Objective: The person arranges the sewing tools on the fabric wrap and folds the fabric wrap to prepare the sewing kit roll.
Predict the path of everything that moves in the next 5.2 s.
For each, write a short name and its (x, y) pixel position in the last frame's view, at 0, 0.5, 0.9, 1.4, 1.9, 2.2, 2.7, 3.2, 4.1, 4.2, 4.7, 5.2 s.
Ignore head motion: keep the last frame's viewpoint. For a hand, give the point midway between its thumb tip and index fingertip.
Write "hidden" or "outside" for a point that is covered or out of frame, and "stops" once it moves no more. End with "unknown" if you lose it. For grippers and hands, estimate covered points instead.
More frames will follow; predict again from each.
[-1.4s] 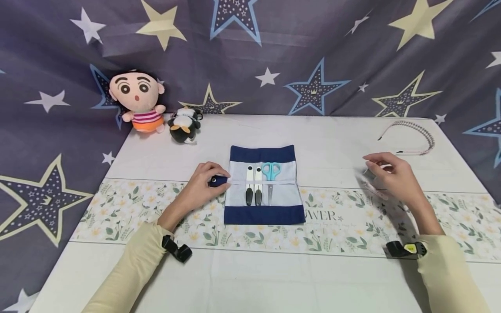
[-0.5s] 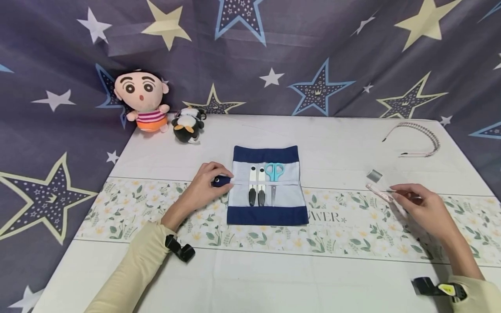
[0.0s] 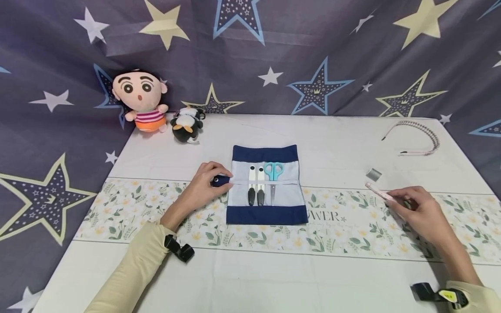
small pink seam ripper: (379, 192) (378, 191) (377, 189) (368, 187) (350, 178) (338, 172) (316, 165) (297, 163) (265, 163) (261, 165) (248, 170) (244, 171)
right hand: (383, 198) (383, 194) (382, 190) (371, 185) (354, 174) (342, 167) (320, 160) (301, 157) (267, 157) (263, 157) (248, 161) (242, 164)

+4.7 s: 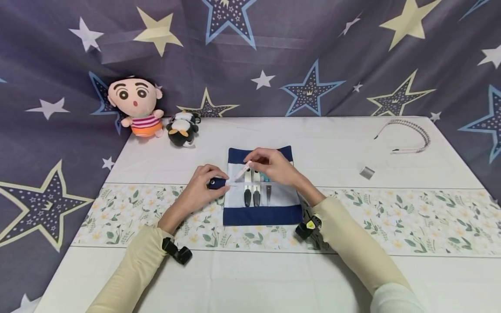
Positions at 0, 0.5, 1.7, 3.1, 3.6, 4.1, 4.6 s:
small pink seam ripper: (243, 171) (239, 172) (237, 174) (234, 174) (233, 177) (232, 180) (232, 183)
right hand: (243, 163) (237, 166) (235, 166) (230, 166) (228, 169) (227, 172) (226, 175)

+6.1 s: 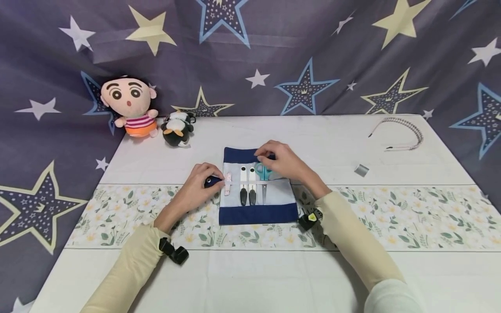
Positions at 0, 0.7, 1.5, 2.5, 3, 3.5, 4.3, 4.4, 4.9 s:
small silver needle pack: (362, 170) (362, 171) (362, 171) (362, 170) (344, 168) (320, 166) (294, 165) (292, 166) (284, 171)
left hand: (220, 181) (238, 176) (262, 180) (267, 183) stops
right hand: (252, 157) (331, 152) (361, 171) (362, 170) (343, 166) (318, 165) (293, 164) (290, 165) (282, 169)

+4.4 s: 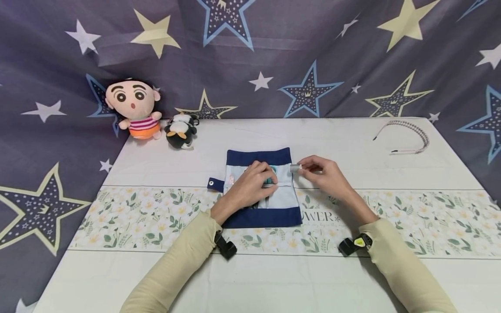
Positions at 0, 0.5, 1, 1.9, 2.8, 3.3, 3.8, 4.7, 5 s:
small silver needle pack: (295, 169) (288, 173) (286, 176) (284, 176) (284, 176) (284, 177) (284, 179) (285, 183) (284, 184)
right hand: (293, 168) (286, 171) (283, 173) (277, 173) stops

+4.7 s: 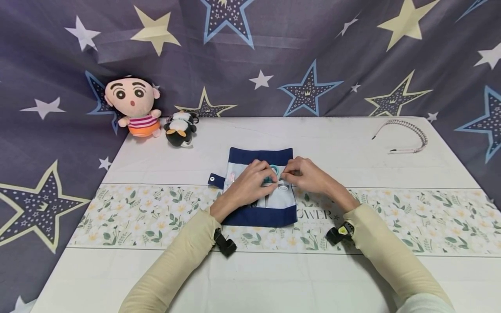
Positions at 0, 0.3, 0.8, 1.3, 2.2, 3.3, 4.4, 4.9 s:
navy and light blue fabric wrap: (259, 186) (259, 186) (259, 186) (259, 186) (259, 187) (267, 177) (274, 174) (274, 175)
small pink seam ripper: (233, 178) (233, 178) (233, 178) (233, 178) (230, 184) (249, 159) (274, 151) (274, 151)
small silver needle pack: (284, 182) (284, 183) (283, 184) (283, 184) (283, 183) (282, 190) (273, 193) (274, 192)
left hand: (272, 184) (269, 184) (245, 187) (217, 202) (218, 222) (214, 176) (236, 148) (240, 200)
right hand: (276, 178) (276, 175) (284, 160) (290, 151) (282, 149) (310, 170) (310, 201) (304, 203)

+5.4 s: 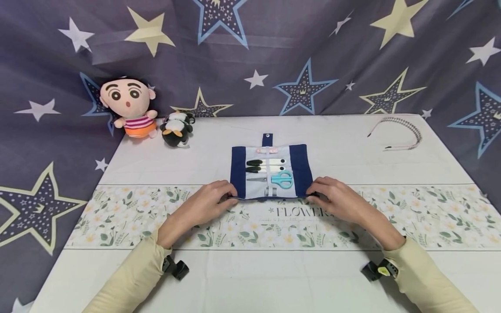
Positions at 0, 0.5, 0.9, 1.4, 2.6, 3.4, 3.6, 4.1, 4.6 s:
navy and light blue fabric wrap: (269, 173) (270, 170) (270, 168) (270, 169) (270, 166) (269, 162) stops
left hand: (233, 199) (231, 186) (232, 179) (232, 180) (235, 183) (232, 166) (232, 163) (231, 161) (231, 158)
right hand: (302, 197) (302, 185) (300, 178) (299, 178) (299, 184) (297, 163) stops

